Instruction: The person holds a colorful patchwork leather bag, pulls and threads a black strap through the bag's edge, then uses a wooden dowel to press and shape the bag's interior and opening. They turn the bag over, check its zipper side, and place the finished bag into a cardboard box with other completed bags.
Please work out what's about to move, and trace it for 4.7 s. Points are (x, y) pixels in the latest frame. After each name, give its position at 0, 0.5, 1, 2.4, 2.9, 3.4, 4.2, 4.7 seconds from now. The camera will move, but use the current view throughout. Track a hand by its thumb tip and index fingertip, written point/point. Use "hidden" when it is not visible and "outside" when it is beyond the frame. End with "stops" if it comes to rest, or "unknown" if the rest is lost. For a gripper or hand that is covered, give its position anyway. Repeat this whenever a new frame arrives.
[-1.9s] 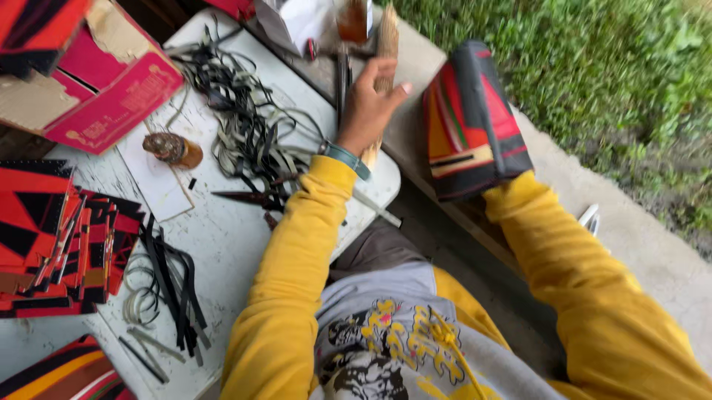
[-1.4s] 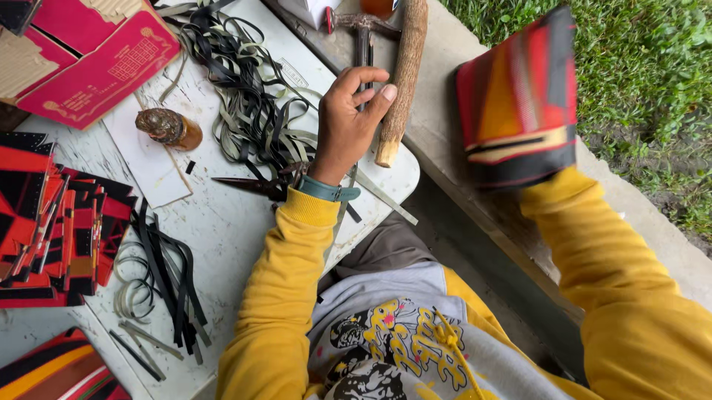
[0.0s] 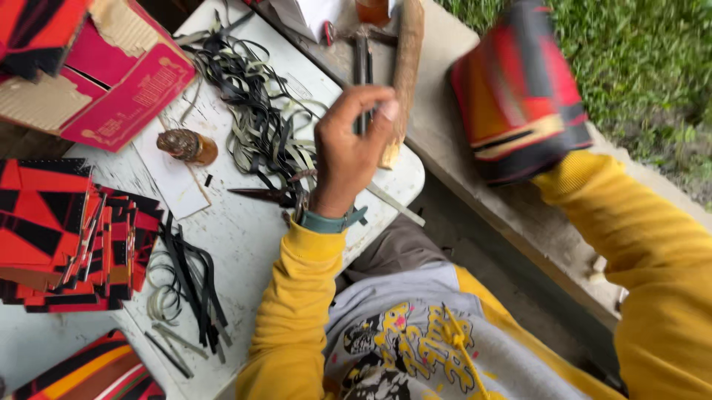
red and black patchwork leather bag: (520, 98) (514, 105) (507, 111) (512, 57) (506, 120) (467, 120) (460, 126) (447, 154)
left hand: (402, 106)/(398, 94) (404, 91)/(397, 80) (444, 85)/(423, 56) (444, 13)/(429, 5) (471, 124)/(479, 54) (458, 143)/(478, 54) (467, 160)/(444, 147) (429, 209)/(432, 187)
right hand: (472, 93)/(472, 38) (474, 109)/(474, 56) (470, 118)/(468, 67) (553, 122)/(553, 100) (546, 132)/(542, 87) (501, 117)/(492, 89) (460, 147)/(471, 136) outside

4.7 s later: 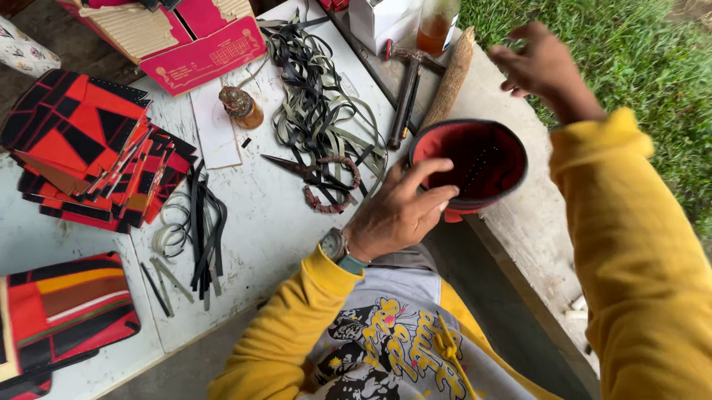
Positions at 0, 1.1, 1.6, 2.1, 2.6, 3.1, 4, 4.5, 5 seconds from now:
red and black patchwork leather bag: (469, 167) (517, 113) (522, 110) (548, 122) (537, 140) (570, 140) (540, 141) (549, 136) (582, 145)
thick wooden dowel: (449, 84) (583, 62) (628, 40) outside (639, 89) (665, 96) (673, 81) (677, 81) outside
left hand: (442, 210)/(450, 191) (492, 129)/(505, 37) (514, 153)/(504, 64) (516, 174)/(529, 90) (507, 199)/(530, 91) (544, 188)/(575, 106) (508, 184)/(527, 105) (506, 183)/(537, 97) (531, 185)/(575, 104)
right hand: (494, 48)/(516, 35) (609, 53)/(629, 31) (578, 78)/(651, 0) (621, 119)/(681, 54) (585, 144)/(657, 79) (610, 170)/(667, 105) (565, 137)/(634, 68) (605, 138)/(683, 63) (670, 150)/outside

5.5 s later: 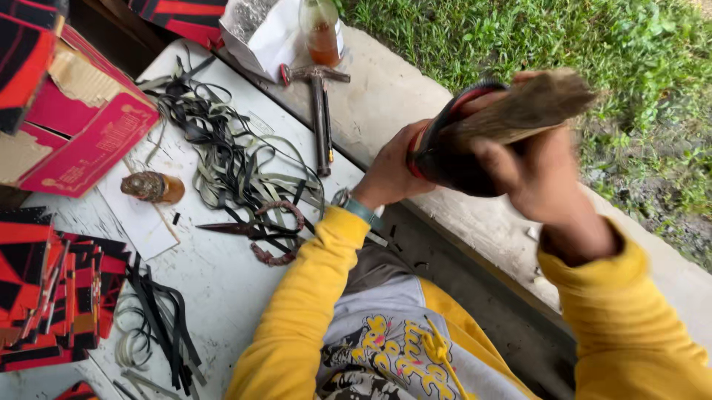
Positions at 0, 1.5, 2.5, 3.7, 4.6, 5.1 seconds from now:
red and black patchwork leather bag: (458, 142) (476, 174) (469, 176) (453, 177) (467, 169) (469, 165)
thick wooden dowel: (523, 111) (583, 165) (583, 142) (499, 131) (539, 136) (513, 127)
left hand: (443, 184)/(431, 117) (432, 193)/(430, 151) (430, 199)/(426, 150) (424, 191)/(420, 146) stops
right hand: (491, 146)/(515, 95) (517, 197)/(517, 174) (527, 187)/(584, 122) (470, 191)/(489, 129) (503, 174)/(521, 125) (505, 171)/(511, 136)

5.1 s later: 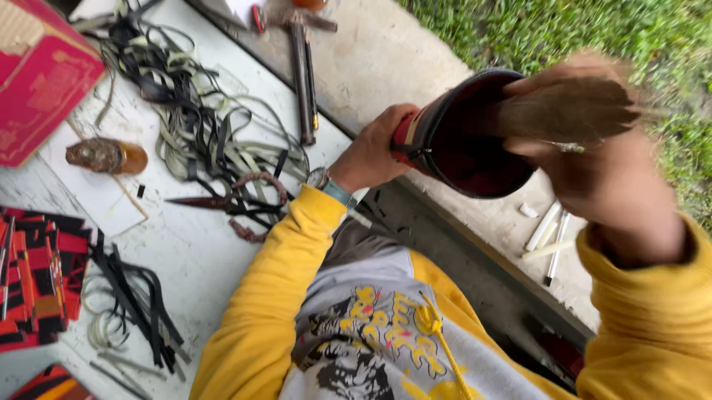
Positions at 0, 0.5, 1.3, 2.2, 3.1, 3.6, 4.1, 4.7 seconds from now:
red and black patchwork leather bag: (467, 133) (470, 117) (218, 131) (167, 183) (162, 189) (150, 183) (231, 275) (232, 258)
thick wooden dowel: (562, 111) (534, 120) hidden (322, 152) (291, 222) stops
left hand: (419, 156)/(415, 110) (423, 154)/(420, 107) (267, 196)/(245, 174) (202, 226)/(198, 190) (159, 238)/(177, 211) (161, 227)/(190, 204) (174, 293)/(131, 280) (237, 271)/(159, 235)
right hand: (516, 148)/(530, 109) (503, 144)/(503, 115) (449, 134)/(449, 96) (355, 105)/(331, 99) (383, 87)/(346, 46) (309, 156)/(274, 128) (254, 244)/(231, 194) (254, 245)/(219, 188)

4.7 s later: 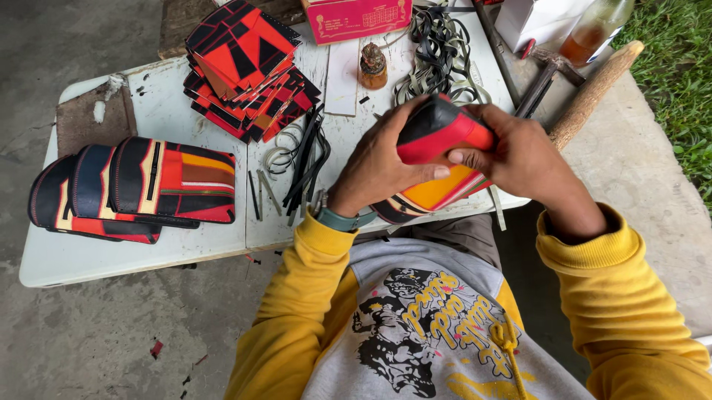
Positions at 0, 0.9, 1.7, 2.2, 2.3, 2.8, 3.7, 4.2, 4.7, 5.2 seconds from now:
red and black patchwork leather bag: (434, 156) (409, 152) (413, 164) (425, 163) (427, 156) (407, 160) (397, 176) (408, 176) (410, 171) (412, 178)
left hand: (439, 160)/(422, 104) (377, 151)/(388, 113) (389, 130)/(391, 120) (344, 146)/(355, 151) (334, 170)/(338, 181) (423, 168)/(428, 164) (423, 182)/(428, 178) (431, 181)/(436, 175) (442, 160)/(448, 154) (436, 184)/(442, 179)
right hand: (453, 159)/(462, 111) (454, 203)/(469, 160) (481, 130)/(475, 105) (483, 111)/(486, 96) (490, 108)/(496, 93) (482, 117)/(485, 98) (462, 156)/(459, 157) (446, 176)/(451, 178) (572, 173)/(568, 188) (480, 173)/(481, 171)

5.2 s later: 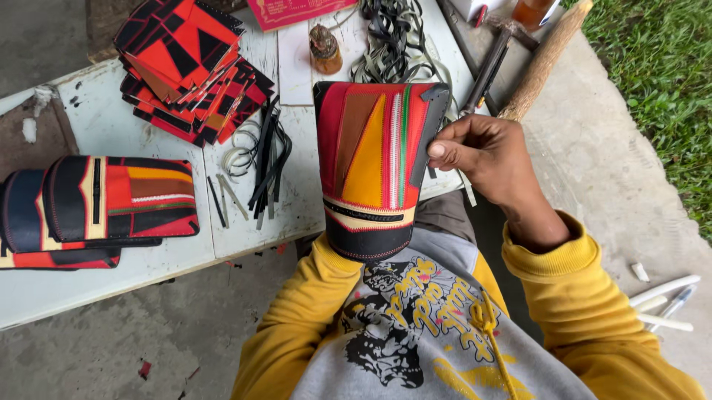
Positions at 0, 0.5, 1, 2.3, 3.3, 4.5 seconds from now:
left hand: (402, 169)/(406, 163) (401, 165)/(406, 159) (401, 162)/(405, 153) (409, 144)/(415, 135) (399, 159)/(404, 149) (393, 145)/(395, 118)
right hand: (444, 152)/(445, 150) (410, 172)/(418, 171) (554, 127)/(585, 75) (433, 134)/(456, 78) (415, 155)/(429, 149) (441, 126)/(441, 93)

